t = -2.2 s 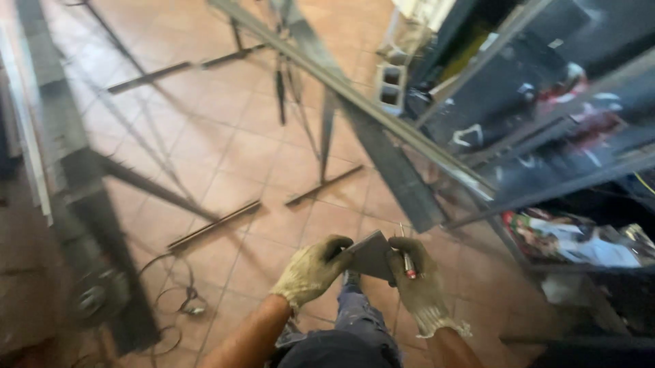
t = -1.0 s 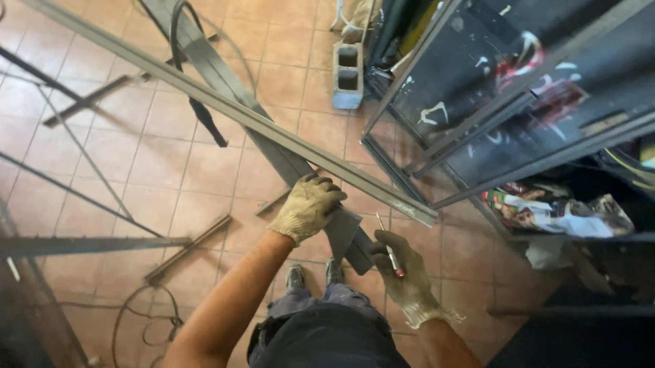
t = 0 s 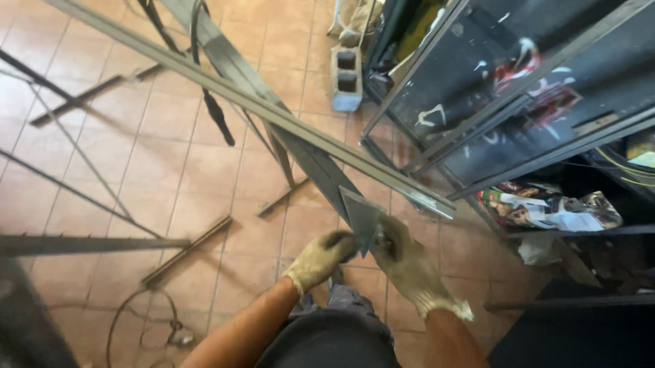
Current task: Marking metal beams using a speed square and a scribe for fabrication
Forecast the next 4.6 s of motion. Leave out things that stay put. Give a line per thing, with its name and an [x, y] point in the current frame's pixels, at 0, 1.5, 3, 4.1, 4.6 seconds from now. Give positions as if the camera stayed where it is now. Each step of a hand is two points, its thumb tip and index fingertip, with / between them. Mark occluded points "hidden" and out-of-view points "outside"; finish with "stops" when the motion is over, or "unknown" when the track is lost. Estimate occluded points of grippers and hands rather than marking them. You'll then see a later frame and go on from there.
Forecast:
triangular metal speed square: [361, 217] [371, 233] hidden hidden hidden
scribe with red end cap: [380, 235] [347, 217] outside outside hidden
left hand: [353, 242]/[361, 243] [356, 210]/[349, 210] outside outside outside
right hand: [375, 243]/[383, 216] [390, 224]/[390, 220] outside outside outside

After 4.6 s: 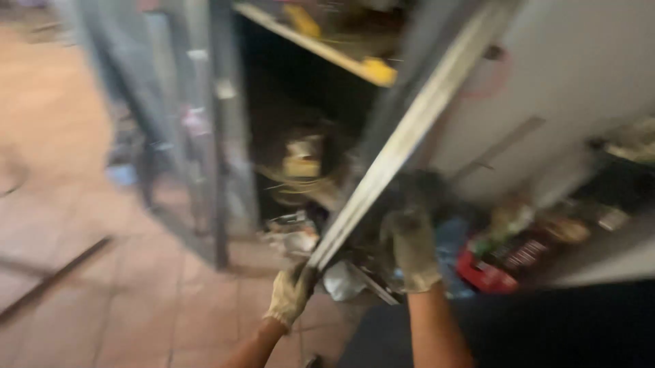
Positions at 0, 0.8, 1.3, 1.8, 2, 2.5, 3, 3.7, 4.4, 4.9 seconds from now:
long grooved steel beam: [394, 158] outside hidden outside outside outside outside outside outside outside
left hand: [313, 265]/[316, 280] outside outside outside outside outside outside outside outside outside
right hand: [388, 221]/[400, 217] [144, 268]/[132, 272] [38, 345]/[36, 351] outside outside outside outside outside outside outside

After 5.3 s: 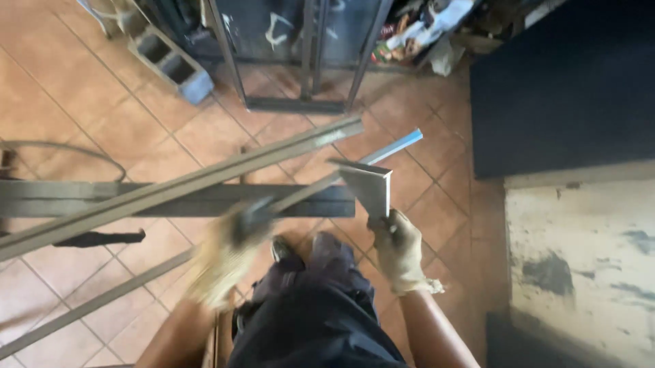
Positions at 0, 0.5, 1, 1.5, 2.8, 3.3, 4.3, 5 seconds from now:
triangular metal speed square: [369, 184] [387, 160] [407, 157] [420, 147] [414, 156] [417, 153] [424, 149] [422, 150]
scribe with red end cap: [392, 227] [432, 197] [438, 131] [444, 143] [472, 150] [448, 167] [454, 160] [459, 156]
long grooved steel beam: [194, 255] [194, 255] [180, 261] [274, 264] [268, 275] hidden hidden hidden
left hand: [274, 227]/[261, 200] [400, 142]/[393, 128] [415, 135]/[408, 125] [428, 129]/[425, 124] [427, 138]/[420, 131] [428, 133]/[423, 124] [438, 125]/[421, 123] [430, 129]/[427, 123]
right hand: [374, 223]/[374, 232] [413, 195]/[419, 181] [421, 131]/[425, 122] [444, 159]/[443, 141] [462, 136]/[461, 137] [439, 153]/[442, 155] [450, 149]/[449, 149] [454, 142]/[450, 142]

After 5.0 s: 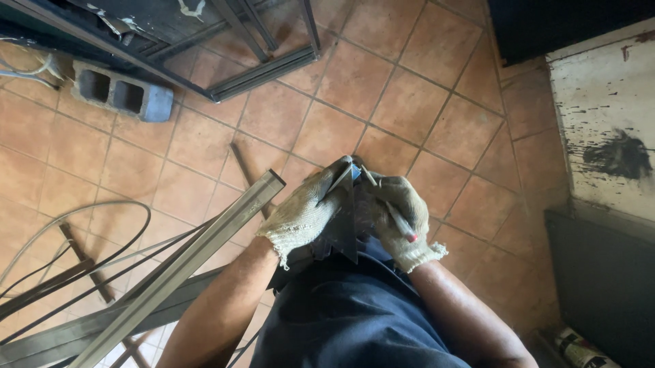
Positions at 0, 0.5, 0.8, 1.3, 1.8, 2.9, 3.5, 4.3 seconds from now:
scribe with red end cap: [394, 212] [399, 209] [410, 208] [395, 215] [381, 215] stops
right hand: [381, 197]/[381, 187] [375, 199]/[383, 188] [384, 202]/[396, 202] [372, 201]/[371, 192] [355, 196]/[357, 188] [357, 202]/[363, 196] [361, 200]/[360, 194] [358, 197]/[363, 189]

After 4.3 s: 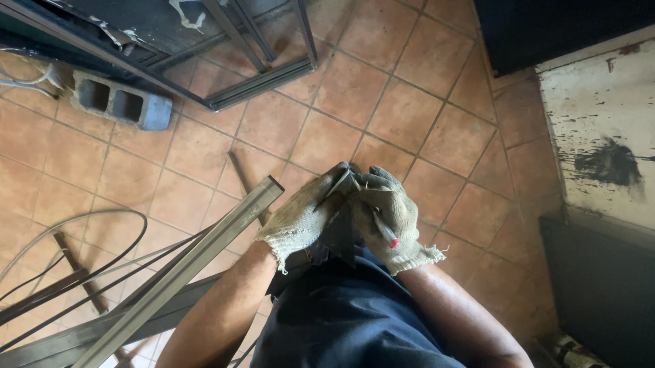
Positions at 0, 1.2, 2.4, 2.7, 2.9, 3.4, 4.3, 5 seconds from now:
scribe with red end cap: [379, 220] [398, 232] [387, 243] [377, 226] [374, 227] [380, 233] [373, 225] [351, 175]
left hand: [348, 190]/[352, 162] [354, 190]/[341, 168] [354, 190]/[346, 168] [346, 191]/[346, 164] [347, 193]/[348, 166] [355, 186]/[346, 167] [346, 193]/[344, 166] [342, 200]/[331, 190]
right hand: [354, 201]/[359, 193] [383, 220]/[380, 206] [365, 234]/[367, 226] [358, 216]/[362, 208] [354, 219]/[359, 207] [363, 226]/[364, 216] [355, 219]/[358, 210] [345, 213]/[330, 172]

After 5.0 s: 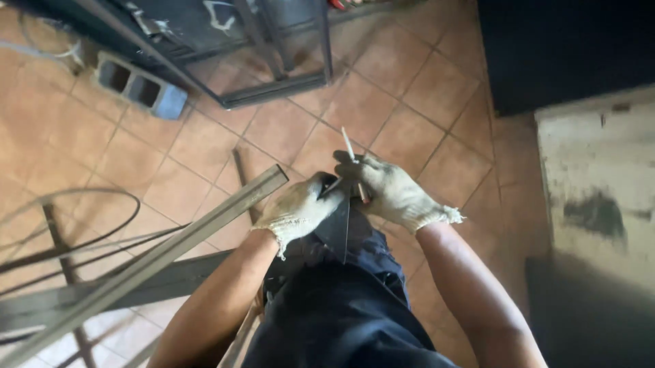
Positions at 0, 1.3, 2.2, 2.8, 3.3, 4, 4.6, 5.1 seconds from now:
triangular metal speed square: [336, 222] [326, 216] [323, 206] [367, 173] [327, 207] [326, 204] [325, 197] [325, 195]
scribe with red end cap: [355, 169] [359, 196] [351, 179] [437, 164] [390, 180] [387, 179] [384, 173] [388, 178]
long grooved steel beam: [246, 332] [199, 340] [218, 324] [208, 331] [232, 297] [248, 278] [255, 255] [252, 253]
left hand: [344, 191]/[334, 183] [340, 245]/[303, 200] [327, 246]/[312, 239] [400, 220]/[384, 199] [350, 213]/[346, 217] [352, 217]/[336, 218] [351, 208]/[334, 213] [346, 206]/[332, 215]
right hand: [344, 205]/[337, 162] [346, 208]/[339, 198] [343, 204]/[335, 201] [402, 191]/[392, 172] [379, 218]/[362, 172] [377, 205]/[363, 176] [371, 195]/[362, 179] [396, 182]/[389, 179]

